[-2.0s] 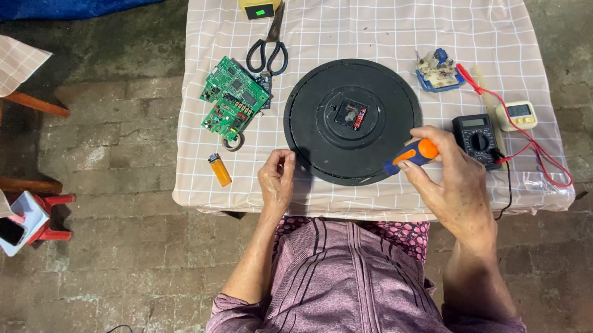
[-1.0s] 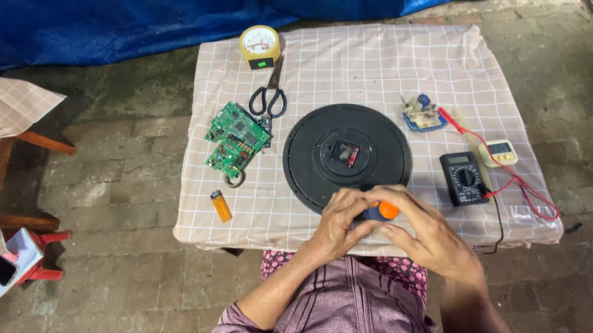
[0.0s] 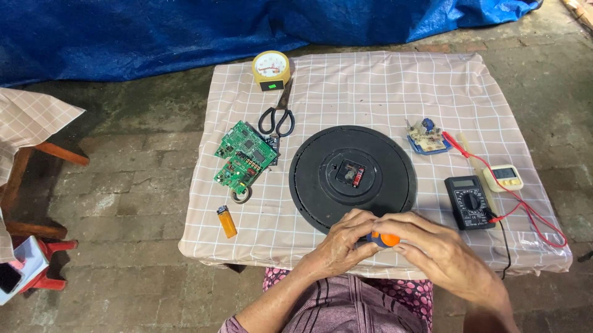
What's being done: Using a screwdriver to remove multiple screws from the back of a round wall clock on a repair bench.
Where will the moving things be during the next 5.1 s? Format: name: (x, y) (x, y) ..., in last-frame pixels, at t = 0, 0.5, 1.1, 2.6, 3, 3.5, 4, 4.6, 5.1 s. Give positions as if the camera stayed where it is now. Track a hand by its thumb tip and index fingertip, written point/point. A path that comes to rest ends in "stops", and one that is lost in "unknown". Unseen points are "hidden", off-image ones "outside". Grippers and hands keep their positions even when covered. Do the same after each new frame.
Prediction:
left hand: (381, 245)/(387, 229) (384, 248)/(395, 221) (377, 255)/(366, 270) (384, 250)/(387, 238) (385, 249)/(388, 238) (384, 247)/(387, 243) (385, 249)/(396, 227) (380, 247)/(388, 237) (378, 247)/(388, 238)
right hand: (398, 245)/(376, 229) (395, 244)/(367, 235) (369, 270)/(348, 256) (388, 250)/(399, 240) (381, 252)/(403, 240) (414, 253)/(377, 242) (383, 253)/(396, 241) (404, 250)/(375, 242) (382, 249)/(400, 238)

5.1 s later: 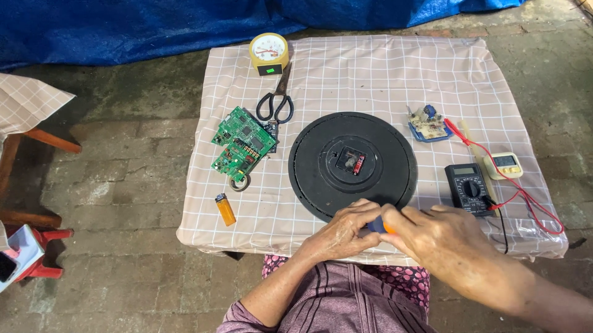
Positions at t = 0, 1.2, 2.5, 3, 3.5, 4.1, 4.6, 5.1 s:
right hand: (380, 236)/(398, 225) (375, 234)/(403, 223) (414, 241)/(383, 227) (386, 235)/(401, 217) (394, 238)/(380, 207) (385, 233)/(403, 221) (401, 236)/(380, 208) (410, 236)/(380, 224)

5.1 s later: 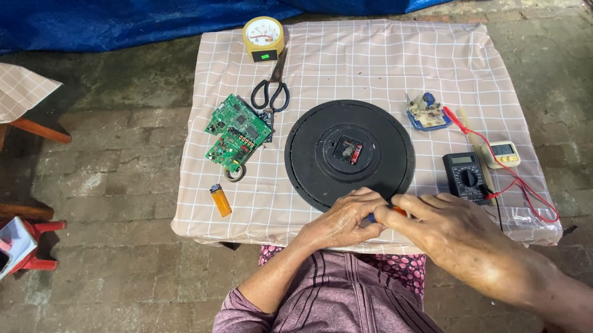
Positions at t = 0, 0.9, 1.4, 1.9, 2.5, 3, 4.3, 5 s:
left hand: (379, 225)/(377, 224) (381, 223)/(381, 218) (377, 223)/(379, 215) (378, 220)/(382, 215) (381, 223)/(387, 213) (378, 225)/(377, 221) (387, 226)/(386, 219) (378, 220)/(370, 217)
right hand: (409, 226)/(379, 214) (383, 223)/(406, 213) (381, 218)/(403, 206) (409, 221)/(379, 205) (376, 224)/(397, 206) (412, 221)/(374, 201) (379, 226)/(386, 203) (372, 215)/(401, 203)

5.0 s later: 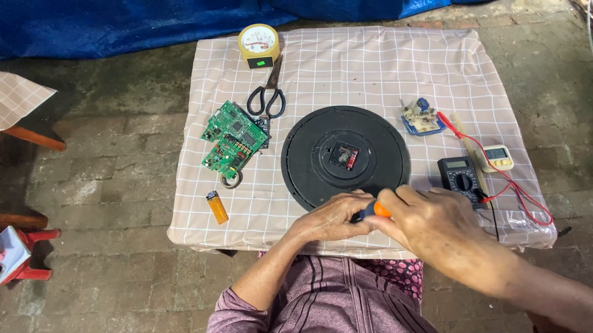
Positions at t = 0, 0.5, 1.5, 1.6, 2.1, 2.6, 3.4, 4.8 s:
left hand: (373, 226)/(365, 223) (375, 227)/(365, 225) (374, 226)/(365, 222) (375, 228)/(364, 222) (371, 223)/(363, 221) (373, 229)/(382, 220) (379, 229)/(377, 229) (374, 227)/(370, 225)
right hand: (367, 221)/(394, 209) (394, 232)/(358, 217) (376, 226)/(377, 204) (391, 226)/(363, 212) (366, 219)/(393, 208) (383, 229)/(373, 202) (392, 230)/(366, 209) (374, 223)/(402, 219)

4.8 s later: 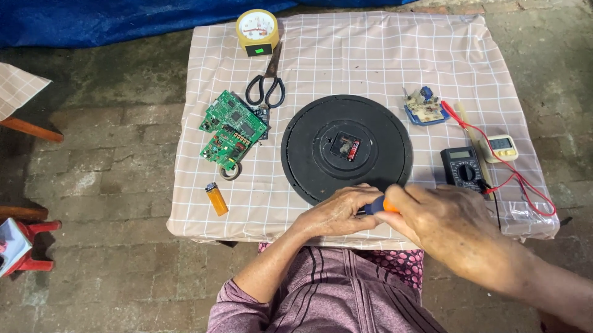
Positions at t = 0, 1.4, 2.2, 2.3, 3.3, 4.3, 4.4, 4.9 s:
left hand: (378, 219)/(373, 217) (376, 220)/(377, 216) (381, 225)/(390, 214) (379, 225)/(391, 216) (377, 217)/(368, 217) (376, 219)/(373, 215) (374, 218)/(374, 215) (378, 217)/(378, 211)
right hand: (377, 215)/(407, 210) (391, 224)/(403, 205) (401, 231)/(376, 198) (412, 228)/(386, 214) (405, 221)/(376, 204) (413, 217)/(375, 202) (376, 216)/(397, 206) (386, 222)/(369, 191)

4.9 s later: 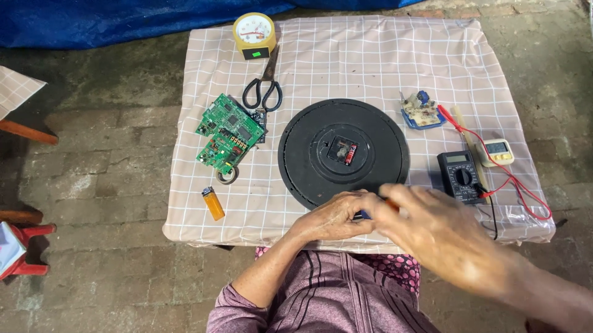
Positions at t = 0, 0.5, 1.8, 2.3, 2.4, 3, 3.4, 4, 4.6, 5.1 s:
blue and orange screwdriver: (370, 214) (370, 213) (370, 212) (364, 212) (367, 210) (370, 210) (371, 211) (374, 212) (391, 192) (388, 198)
left hand: (373, 223)/(374, 217) (381, 227)/(367, 226) (375, 226)/(353, 226) (377, 228)/(366, 220) (374, 224)/(371, 220) (375, 221)/(374, 214) (373, 223)/(375, 218) (278, 179)/(280, 178) (274, 173)/(270, 180) (275, 181)/(280, 180)
right hand: (380, 229)/(364, 198) (404, 220)/(369, 210) (406, 229)/(360, 204) (368, 218)/(372, 203) (361, 217)/(388, 204) (396, 212)/(375, 199) (381, 216)/(387, 204) (385, 223)/(372, 200) (398, 203)/(399, 177) (398, 210)/(395, 184)

